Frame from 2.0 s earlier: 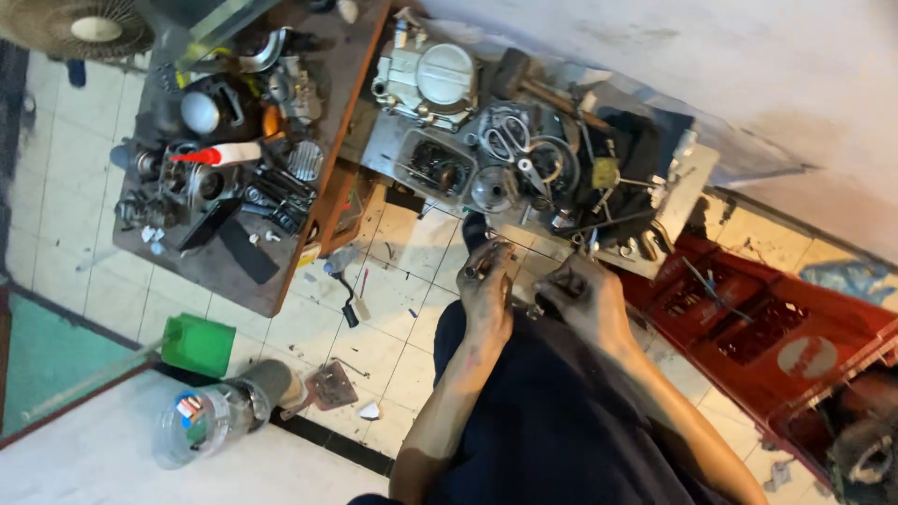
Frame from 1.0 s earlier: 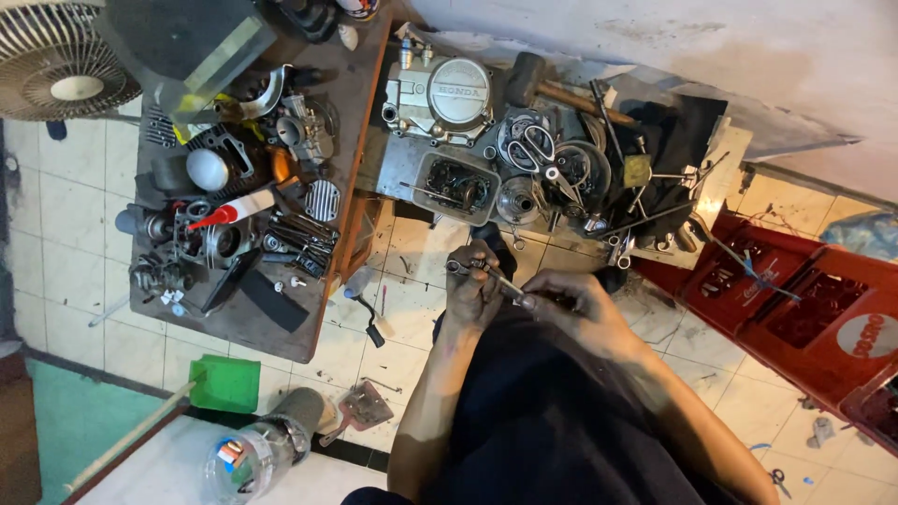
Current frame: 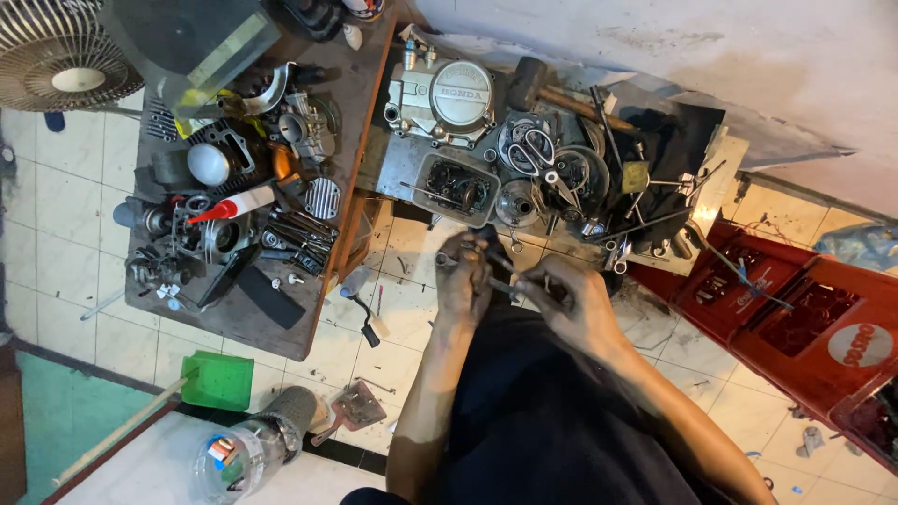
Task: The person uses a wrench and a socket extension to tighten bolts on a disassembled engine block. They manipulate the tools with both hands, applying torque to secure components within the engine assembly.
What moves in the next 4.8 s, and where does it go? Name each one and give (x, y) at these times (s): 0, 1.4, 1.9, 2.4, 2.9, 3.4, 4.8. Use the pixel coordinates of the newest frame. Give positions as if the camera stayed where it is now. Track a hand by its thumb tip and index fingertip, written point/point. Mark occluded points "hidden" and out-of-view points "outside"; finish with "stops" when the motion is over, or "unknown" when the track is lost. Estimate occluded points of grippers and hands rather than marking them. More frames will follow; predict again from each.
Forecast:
small combination wrench: (478, 276) (473, 313) (580, 295) (765, 363) (874, 427) outside (885, 362)
large silver combination wrench: (525, 275) (571, 308) (645, 318) outside outside outside outside
left hand: (472, 248)/(469, 236) (467, 274)/(469, 270) (584, 261)/(588, 249) (798, 382)/(796, 362) (880, 468)/outside outside outside
right hand: (525, 285)/(528, 277) (552, 246)/(544, 254) (627, 298)/(619, 315) (881, 418)/outside outside outside outside

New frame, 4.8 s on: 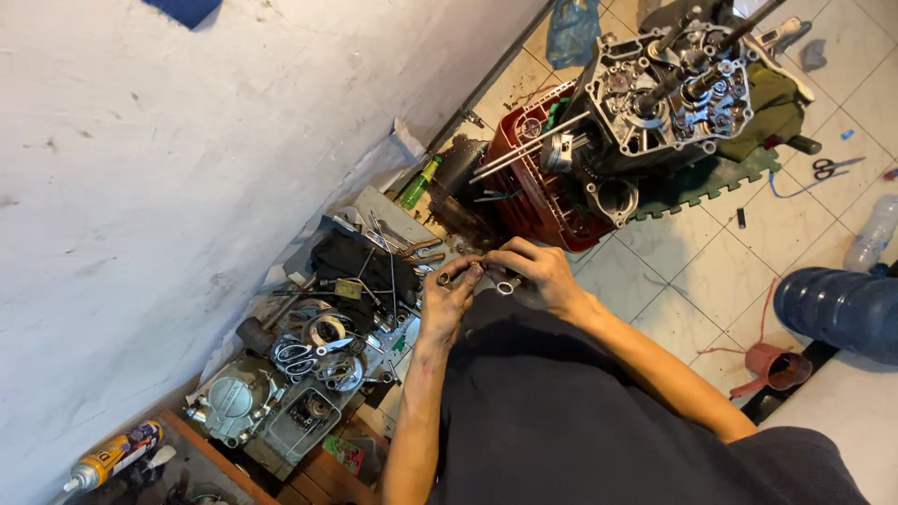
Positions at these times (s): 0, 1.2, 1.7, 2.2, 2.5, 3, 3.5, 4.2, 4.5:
small combination wrench: (449, 283) (439, 196) (436, 202) (435, 205) (438, 208) (442, 213) (440, 209) (438, 209) (432, 211)
large silver combination wrench: (516, 282) (493, 176) (494, 183) (498, 185) (497, 185) (503, 186) (510, 184) stops
left hand: (478, 269)/(482, 261) (473, 179)/(465, 167) (467, 182)/(459, 171) (464, 181)/(458, 169) (470, 190)/(462, 178) (471, 197)/(462, 178) (472, 193)/(462, 174) (473, 193)/(461, 174) (464, 191)/(454, 177)
right hand: (501, 279)/(489, 254) (482, 183)/(475, 161) (490, 185)/(477, 162) (488, 189)/(475, 164) (486, 185)/(475, 164) (484, 179)/(474, 165) (485, 184)/(476, 165) (484, 182)/(473, 158) (487, 179)/(480, 164)

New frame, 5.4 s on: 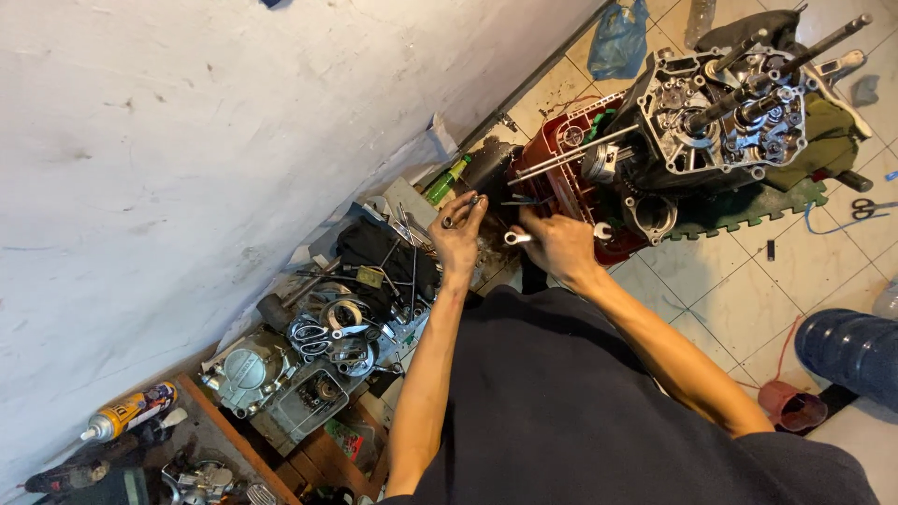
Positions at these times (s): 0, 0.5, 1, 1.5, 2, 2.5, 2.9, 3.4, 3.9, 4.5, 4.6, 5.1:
large silver combination wrench: (557, 234) (545, 231) (539, 194) stops
right hand: (513, 231)/(520, 192) (518, 226)/(521, 186) (520, 165)/(522, 195) (517, 173)/(521, 181) (519, 177)/(517, 176) (520, 182)/(515, 170) (520, 174)/(518, 175) (518, 174)/(518, 175) (520, 178)/(518, 170) (528, 175)/(527, 175) (523, 168)/(534, 179) (524, 167)/(530, 177)

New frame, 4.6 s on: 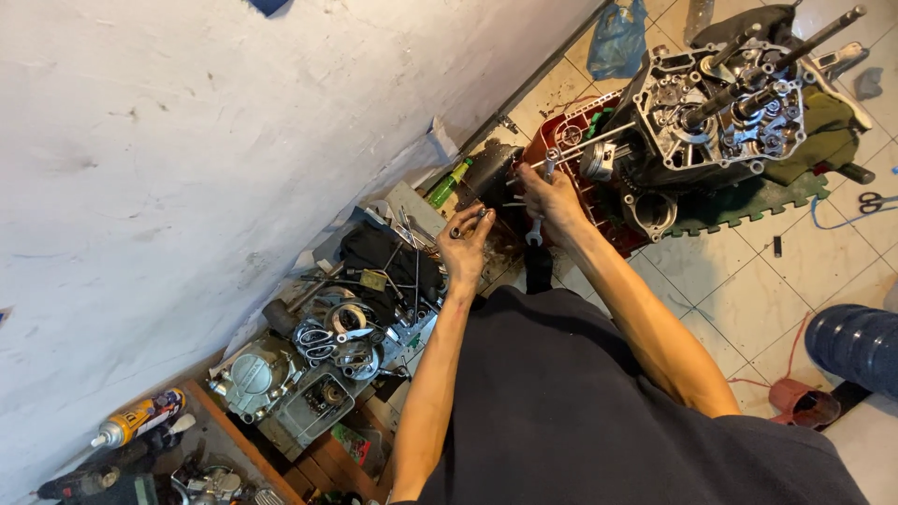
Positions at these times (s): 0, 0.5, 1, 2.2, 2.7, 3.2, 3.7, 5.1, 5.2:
large silver combination wrench: (543, 199) (542, 195) (544, 193) (543, 200) (544, 199) (542, 201) (543, 218) (540, 249) (538, 241)
left hand: (491, 217)/(484, 207) (487, 216)/(481, 206) (490, 214)/(482, 205) (491, 216)/(483, 207) (495, 217)/(487, 208) (493, 218)/(486, 208) (499, 222)/(500, 211) (501, 234)/(506, 226) (504, 227)/(510, 216)
right hand: (522, 168)/(532, 179) (522, 167)/(528, 177) (519, 170)/(528, 177) (527, 171)/(526, 174) (529, 171)/(528, 174) (524, 169)/(535, 181) (509, 234)/(504, 209) (509, 239)/(502, 218) (510, 233)/(506, 207)

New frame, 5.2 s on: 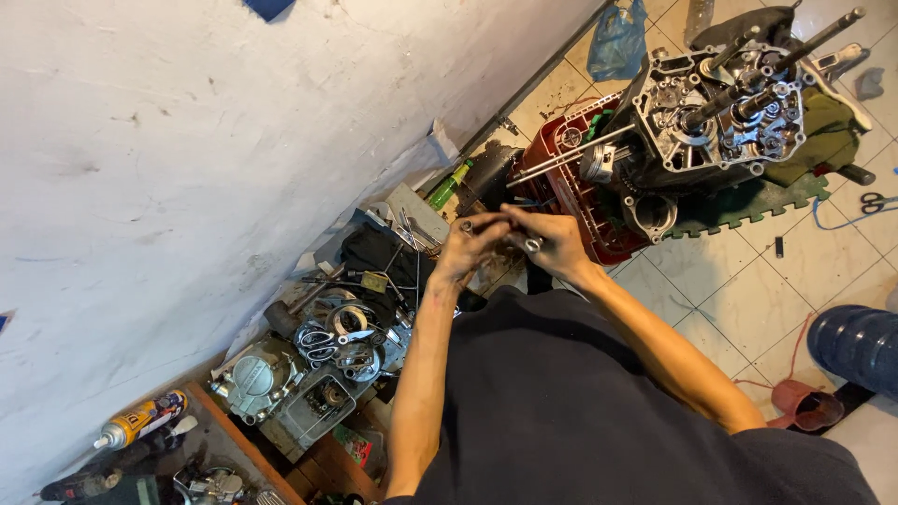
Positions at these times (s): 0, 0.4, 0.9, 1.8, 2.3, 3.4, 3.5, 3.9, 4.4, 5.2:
small combination wrench: (467, 231) (484, 204) (488, 206) (491, 203) (489, 206) (478, 203) stops
large silver combination wrench: (537, 243) (553, 190) (546, 180) (538, 175) (536, 173) (535, 176) (536, 174) (537, 173) stops
left hand: (503, 229)/(510, 218) (512, 188)/(510, 171) (518, 184)/(514, 172) (513, 190)/(512, 173) (511, 193)/(508, 174) (512, 183)/(506, 171) (509, 184)/(504, 172) (509, 185)/(506, 174) (508, 180)/(512, 184) (513, 180)/(506, 169)
right hand: (509, 234)/(505, 209) (530, 181)/(528, 161) (525, 181)/(519, 168) (528, 178)/(523, 169) (518, 181)/(514, 174) stops

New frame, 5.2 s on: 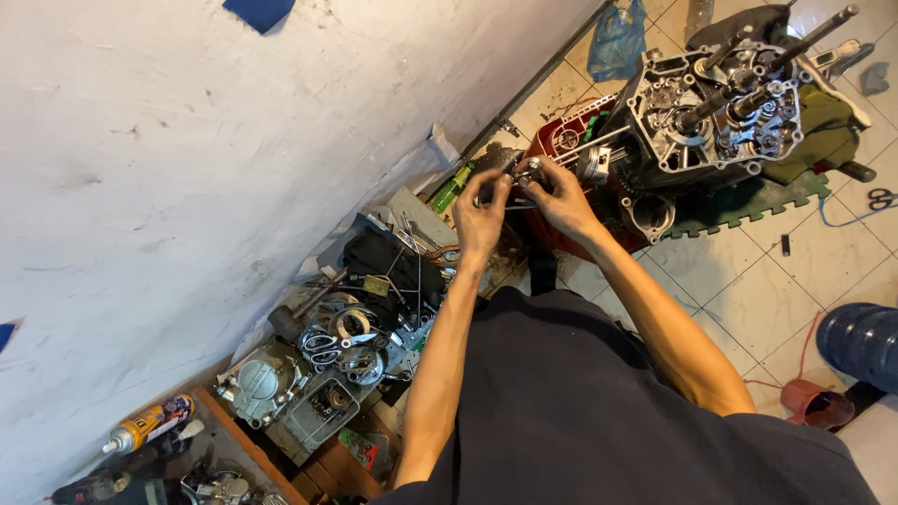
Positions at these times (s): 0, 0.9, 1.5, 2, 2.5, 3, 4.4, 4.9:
small combination wrench: (478, 202) (483, 203) (481, 203) (481, 203) (487, 203) (485, 201) (498, 213) (499, 230)
large silver combination wrench: (537, 173) (535, 172) (535, 172) (534, 173) (525, 167) (529, 174) (524, 164) (558, 200)
left hand: (508, 182)/(502, 172) (511, 190)/(504, 175) (508, 181)/(506, 177) (508, 179)/(506, 175) (512, 187)/(508, 175) (510, 188)/(508, 178) (497, 197)/(509, 173) (494, 209)/(510, 210)
right hand: (519, 186)/(515, 172) (522, 184)/(517, 170) (517, 184)/(514, 172) (517, 183)/(514, 172) (515, 170)/(510, 171) (518, 180)/(515, 180) (521, 171)/(516, 180) (542, 200)/(537, 195)

